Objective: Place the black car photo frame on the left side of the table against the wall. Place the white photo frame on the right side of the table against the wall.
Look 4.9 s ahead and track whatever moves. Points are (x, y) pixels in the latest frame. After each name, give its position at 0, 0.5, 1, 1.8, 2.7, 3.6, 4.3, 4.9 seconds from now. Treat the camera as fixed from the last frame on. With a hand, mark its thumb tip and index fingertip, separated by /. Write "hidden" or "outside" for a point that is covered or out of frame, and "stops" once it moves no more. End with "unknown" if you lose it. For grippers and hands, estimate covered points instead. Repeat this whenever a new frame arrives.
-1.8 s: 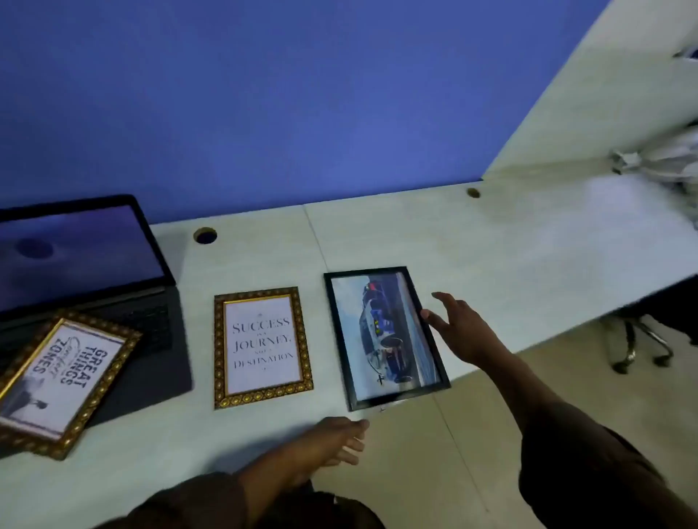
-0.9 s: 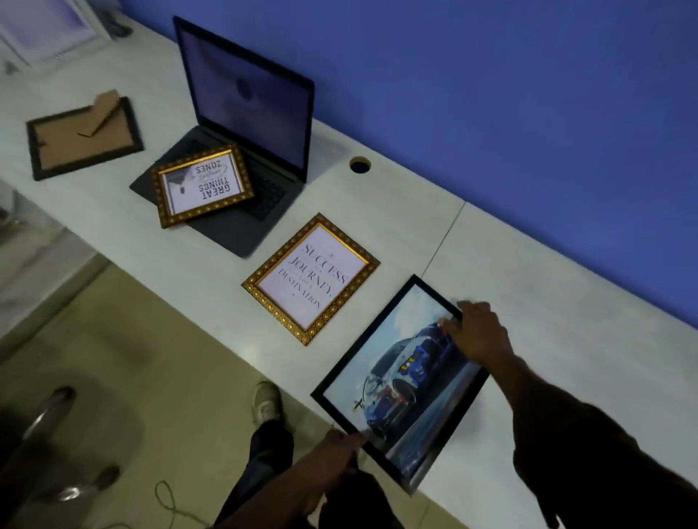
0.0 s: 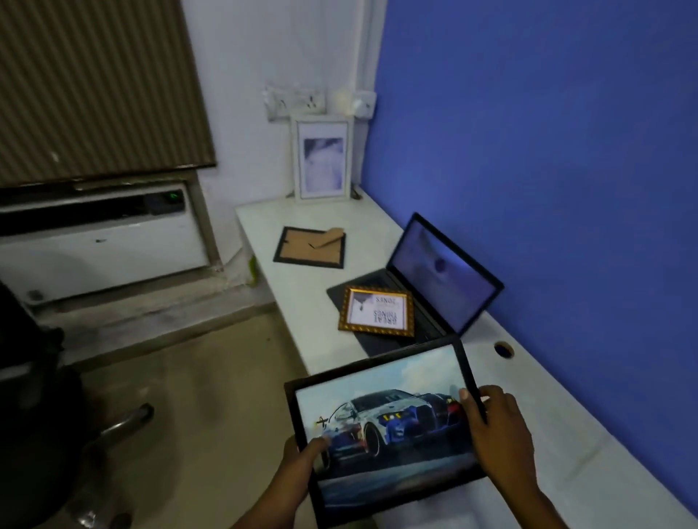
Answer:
black car photo frame: (390, 428) (284, 246) (300, 162) (368, 137) (396, 184) (401, 190) (394, 180) (394, 180)
left hand: (328, 428)/(316, 427) (210, 235)/(204, 241) (248, 157)/(236, 147) (332, 133)/(327, 125) (375, 175)/(375, 174) (380, 179)/(379, 177) (324, 169)/(317, 171) (295, 159)/(287, 158)
right hand: (463, 392)/(471, 396) (365, 235)/(370, 252) (366, 163)/(369, 178) (407, 141)/(414, 160) (407, 193)/(416, 206) (421, 203)/(430, 217) (360, 172)/(380, 169) (335, 147)/(348, 148)

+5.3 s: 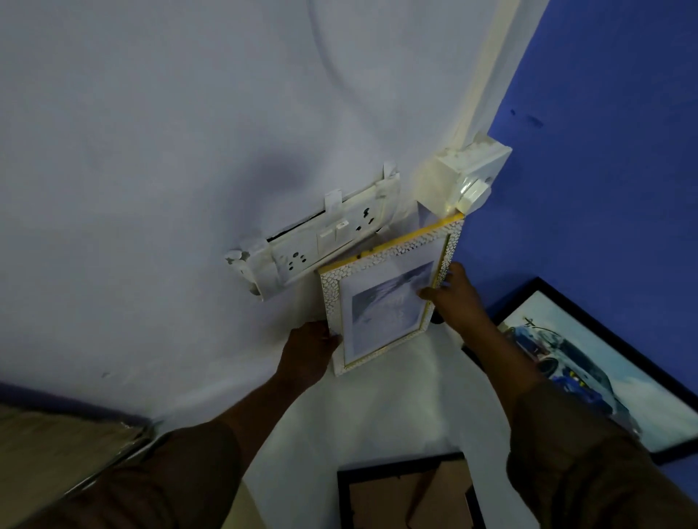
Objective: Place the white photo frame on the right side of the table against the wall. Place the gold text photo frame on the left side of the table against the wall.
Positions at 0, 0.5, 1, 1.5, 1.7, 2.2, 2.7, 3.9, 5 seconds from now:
white patterned "Small Steps" photo frame: (389, 297) (465, 346) outside hidden hidden hidden outside outside outside
left hand: (338, 333)/(332, 339) (384, 366)/(389, 359) outside unknown
right hand: (418, 289)/(439, 267) (501, 360)/(513, 335) unknown

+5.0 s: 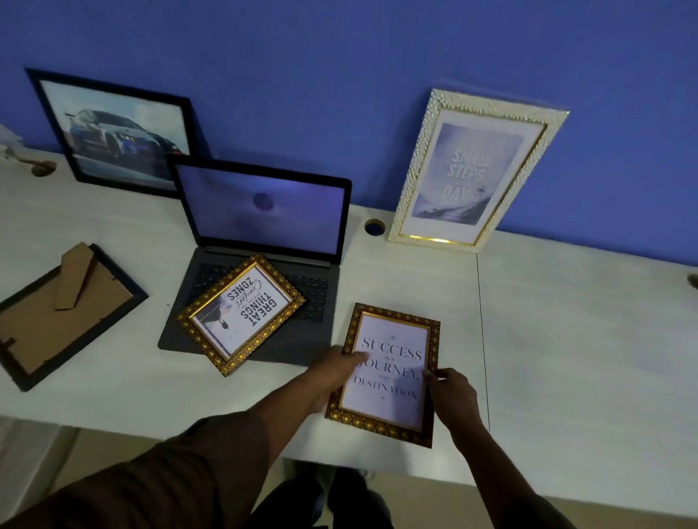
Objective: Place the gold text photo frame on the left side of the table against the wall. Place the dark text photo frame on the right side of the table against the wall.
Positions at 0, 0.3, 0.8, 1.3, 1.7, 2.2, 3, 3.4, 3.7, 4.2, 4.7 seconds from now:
gold "Success is a Journey" photo frame: (387, 373) (384, 335) (219, 273) outside outside outside outside outside stops
left hand: (370, 354)/(369, 359) (345, 339)/(349, 332) (102, 335)/(114, 308) outside outside outside outside outside outside outside outside
right hand: (427, 368)/(430, 373) (424, 328)/(431, 327) (225, 282)/(240, 282) outside outside outside outside (5, 223)/(38, 203) (82, 272)/(117, 255) (61, 291)/(113, 285) (27, 337)/(90, 322)

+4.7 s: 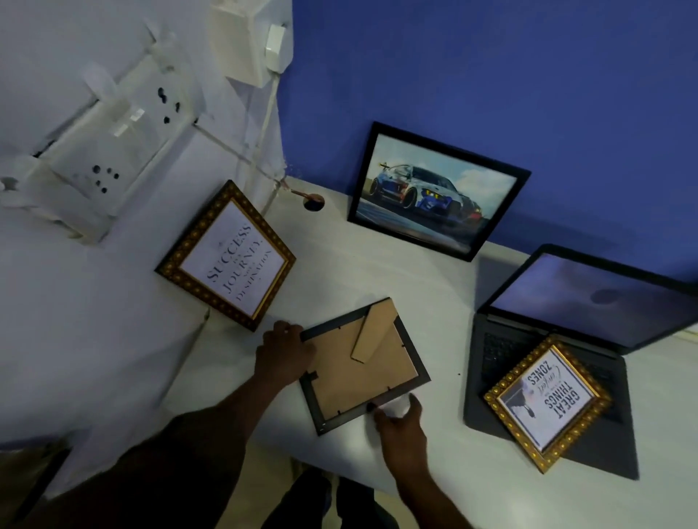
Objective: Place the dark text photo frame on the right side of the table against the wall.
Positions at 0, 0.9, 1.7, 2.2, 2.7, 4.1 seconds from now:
dark "Stay Focused" photo frame: (361, 365) (394, 358) outside outside outside outside
left hand: (311, 343)/(300, 328) (355, 326)/(361, 336) outside outside outside outside
right hand: (376, 405)/(410, 392) (437, 393)/(433, 376) outside outside outside outside

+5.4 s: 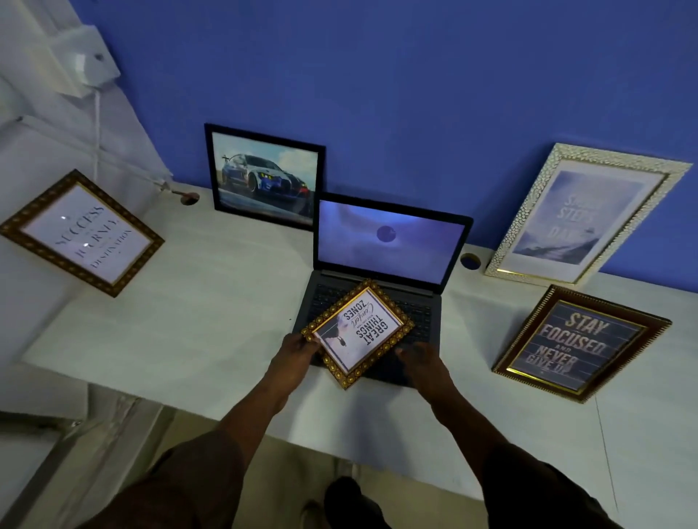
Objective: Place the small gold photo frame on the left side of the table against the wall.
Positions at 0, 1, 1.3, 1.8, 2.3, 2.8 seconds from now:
small gold "Great Things" photo frame: (358, 333) (307, 317) (259, 306) (212, 280) (193, 274) (213, 267)
left hand: (318, 336)/(311, 337) (261, 278)/(245, 273) (197, 263)/(208, 284) (119, 256)/(162, 264) (103, 239)/(154, 251) (144, 237)/(177, 256)
right hand: (394, 346)/(406, 347) (327, 288)/(320, 285) (260, 260)/(258, 263) (223, 223)/(221, 242) (195, 219)/(198, 235) (218, 219)/(213, 232)

